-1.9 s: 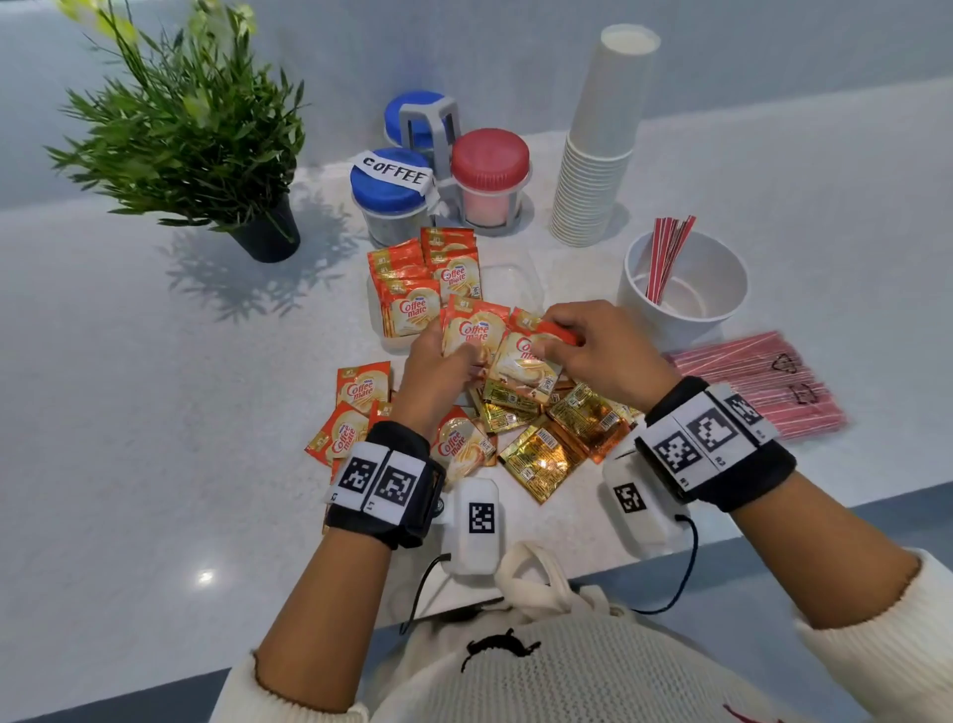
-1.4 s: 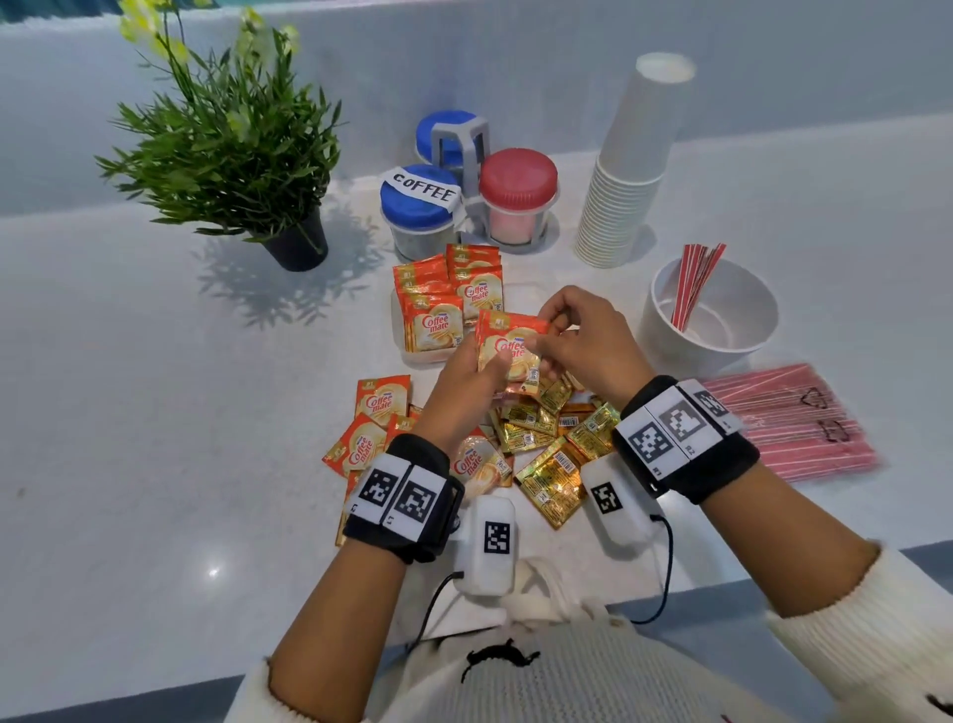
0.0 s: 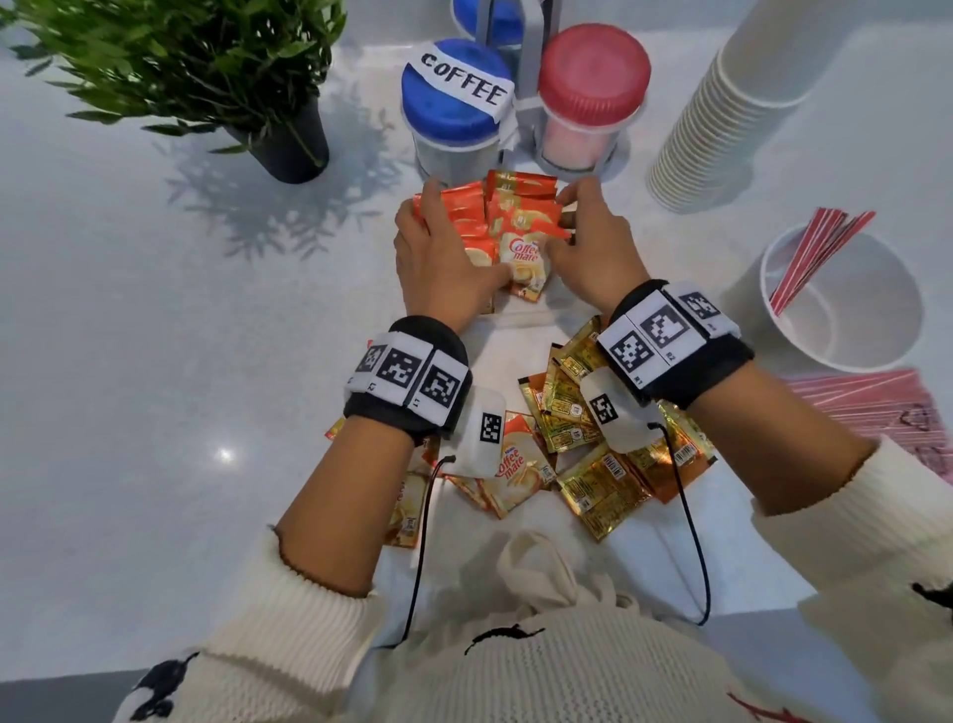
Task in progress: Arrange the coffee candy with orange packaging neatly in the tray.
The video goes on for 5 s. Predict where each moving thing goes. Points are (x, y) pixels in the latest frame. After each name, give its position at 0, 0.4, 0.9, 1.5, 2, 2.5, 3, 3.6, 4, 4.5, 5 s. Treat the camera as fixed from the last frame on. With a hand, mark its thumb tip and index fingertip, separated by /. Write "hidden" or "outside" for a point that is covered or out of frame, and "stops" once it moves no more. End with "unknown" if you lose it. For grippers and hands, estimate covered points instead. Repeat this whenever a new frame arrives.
left hand: (512, 262)/(431, 180) (511, 269)/(443, 183) (519, 265)/(451, 175) (517, 267)/(483, 176) (515, 269)/(482, 164) (511, 258)/(474, 166) (516, 262)/(475, 168) (524, 271)/(482, 169) (517, 277)/(483, 174) (536, 265)/(493, 151) (558, 314)/(557, 298)
right hand: (547, 235)/(556, 202) (526, 261)/(552, 199) (546, 237)/(542, 208) (526, 262)/(543, 253) (525, 259)/(535, 238) (540, 228)/(549, 187) (544, 255)/(575, 190) (554, 230)/(562, 209) (546, 253)/(530, 219) (584, 236)/(578, 201) (573, 382)/(585, 348)

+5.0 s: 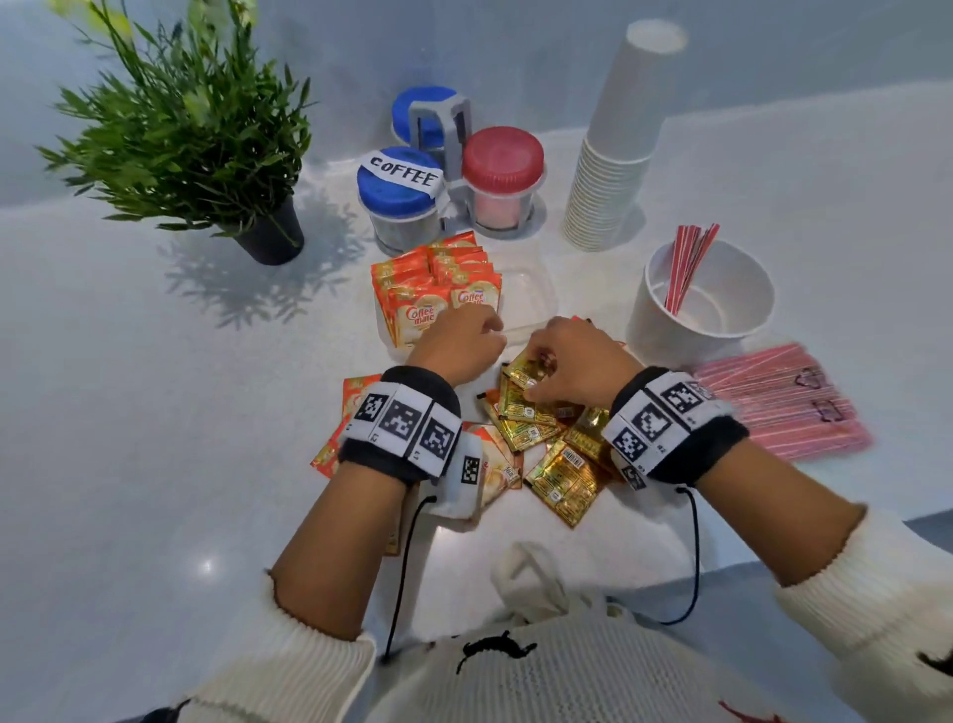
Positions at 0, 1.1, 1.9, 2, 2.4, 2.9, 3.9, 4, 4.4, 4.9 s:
orange Coffee-mate packet: (530, 368) (506, 311) (488, 328) (495, 323) hidden hidden hidden hidden hidden hidden
orange Coffee-mate packet: hidden (566, 361) (540, 333) (532, 333) (490, 307) (475, 302) (464, 300) (473, 293) stops
left hand: (502, 334)/(502, 324) (513, 330)/(506, 309) (494, 314)/(496, 300) (507, 313)/(507, 304) (474, 295)/(464, 269) (440, 295)/(431, 259) (451, 305)/(428, 252) (452, 303)/(428, 250) (495, 301)/(496, 284) (504, 322)/(510, 308)
right hand: (524, 390)/(531, 362) (572, 374)/(579, 334) (547, 309)/(561, 314) (535, 310)/(553, 311) (506, 310)/(518, 306) (494, 309)/(508, 302) (484, 300)/(492, 248) (492, 291)/(498, 245) (566, 310)/(571, 296) (555, 387)/(563, 353)

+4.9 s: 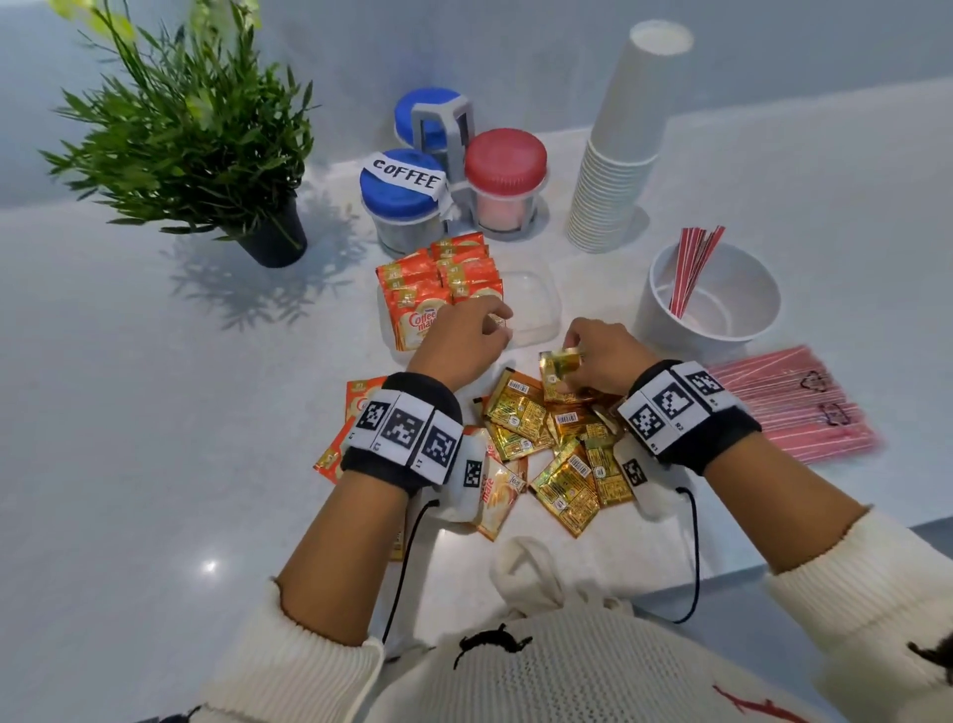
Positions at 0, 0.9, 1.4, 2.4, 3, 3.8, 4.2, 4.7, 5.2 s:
orange Coffee-mate packet: (561, 374) (507, 317) (501, 303) (464, 318) hidden hidden hidden hidden hidden
orange Coffee-mate packet: (517, 402) (517, 402) (517, 402) (537, 328) (504, 319) (480, 312) (482, 311) (470, 315) (472, 314)
left hand: (507, 325)/(513, 311) (493, 311)/(495, 289) (497, 298)/(493, 298) (460, 299)/(469, 286) (496, 286)/(493, 282) (449, 311)/(436, 280) (450, 315)/(429, 278) (448, 315)/(405, 258) (440, 292)/(407, 251)
right hand: (558, 389)/(566, 356) (521, 316)/(526, 285) (519, 319)/(531, 332) (537, 334)/(539, 315) (502, 327)/(525, 298) (491, 308)/(501, 309) (496, 304)/(503, 290) (480, 310)/(476, 270) (495, 331)/(492, 322)

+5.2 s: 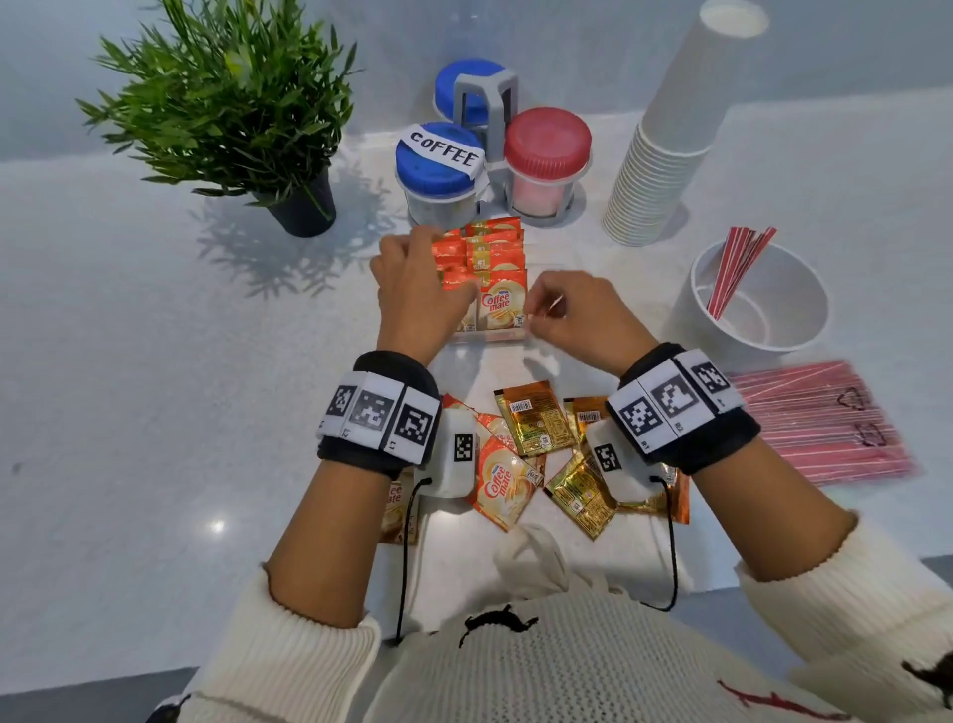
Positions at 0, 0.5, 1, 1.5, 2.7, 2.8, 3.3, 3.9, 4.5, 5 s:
orange Coffee-mate packet: (535, 417) (523, 416) (501, 364) (434, 375) (434, 357) (435, 361) hidden hidden hidden hidden
orange Coffee-mate packet: (502, 483) (502, 483) (502, 483) (466, 456) (488, 360) (482, 360) (430, 353) (428, 315) hidden hidden
orange Coffee-mate packet: hidden hidden hidden hidden (481, 442) (481, 442) (475, 438) (518, 332) (532, 262) (552, 249)
left hand: (471, 275)/(440, 230) (486, 330)/(491, 329) (501, 366)/(491, 362) (441, 385)/(434, 362) (469, 370)/(447, 339) (477, 365)/(452, 334) (427, 356)/(420, 335) (423, 319)/(419, 289) (516, 231)/(511, 208) (536, 281)/(509, 227)
right hand: (523, 321)/(522, 310) (539, 437)/(515, 398) (504, 355)/(510, 342) (489, 491)/(499, 431) (496, 364)/(510, 350) (493, 362)/(508, 356) (477, 399)/(479, 381) (524, 329)/(538, 334) (537, 262)/(553, 256) (567, 243)/(575, 234)

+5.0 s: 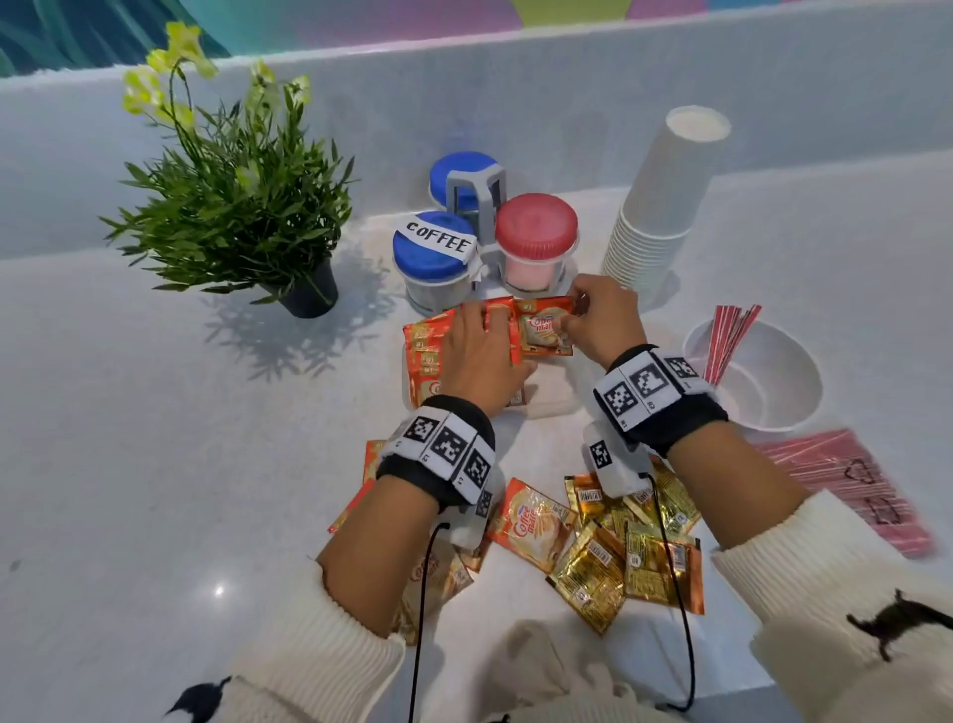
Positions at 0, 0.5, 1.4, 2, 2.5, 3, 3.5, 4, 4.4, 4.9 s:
orange Coffee-mate packet: (545, 326) (538, 347) (546, 368) (546, 368) (546, 368) (546, 368) (546, 368) (546, 368) (546, 368) hidden
orange Coffee-mate packet: hidden hidden (459, 521) (458, 470) (356, 455) (353, 464) (383, 460) hidden hidden hidden
orange Coffee-mate packet: hidden hidden hidden (433, 571) (421, 576) (438, 529) (422, 449) (326, 470) (347, 467) hidden
orange Coffee-mate packet: hidden hidden hidden hidden hidden (376, 642) (376, 642) (365, 639) (394, 590) (475, 470)
left hand: (530, 357)/(503, 305) (527, 379)/(505, 321) (422, 413)/(420, 407) (442, 461)/(430, 450) (360, 445)/(365, 428) (352, 460)/(365, 446) (405, 455)/(421, 439) (323, 476)/(342, 461) (340, 474)/(358, 454) (444, 407)/(471, 409)
right hand: (559, 320)/(566, 312) (550, 346)/(566, 336) (462, 480)/(471, 464) (470, 463)/(479, 459) (411, 549)/(435, 518) (439, 514)/(463, 513) (423, 428)/(449, 440) (382, 577)/(398, 548) (403, 561)/(399, 540) (484, 443)/(500, 413)

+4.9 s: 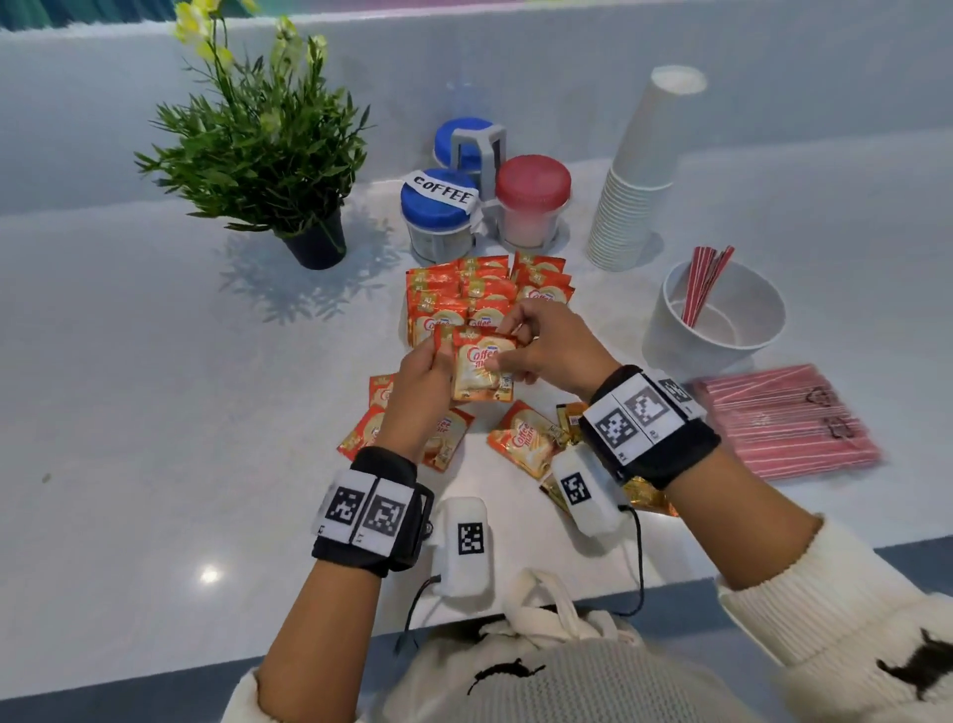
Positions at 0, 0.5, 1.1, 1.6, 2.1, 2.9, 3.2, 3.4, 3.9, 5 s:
orange Coffee-mate packet: (481, 367) (539, 301) (539, 310) (538, 302) (536, 308) (539, 324) (543, 316) stops
orange Coffee-mate packet: (445, 438) (445, 438) (445, 438) (445, 438) (445, 438) (445, 438) (445, 438) (433, 436) (447, 363) (371, 390)
orange Coffee-mate packet: (381, 391) (381, 391) (381, 391) (381, 391) (381, 391) (381, 391) (381, 391) (381, 391) (401, 398) (319, 392)
left hand: (451, 327)/(474, 335) (527, 291)/(533, 278) (519, 319)/(503, 272) (522, 325)/(494, 275) (526, 322)/(502, 254) (483, 277)/(460, 247) (402, 320)/(397, 311) (379, 372)/(369, 363) (406, 377)/(389, 362) (311, 385)/(328, 374)
right hand: (486, 364)/(500, 337) (539, 311)/(561, 295) (549, 308)/(563, 298) (548, 294)/(544, 281) (538, 332)/(544, 257) (525, 302)/(530, 228) (432, 350)/(429, 333) (424, 427)/(445, 410) (460, 353)/(454, 363) (383, 375)/(410, 374)

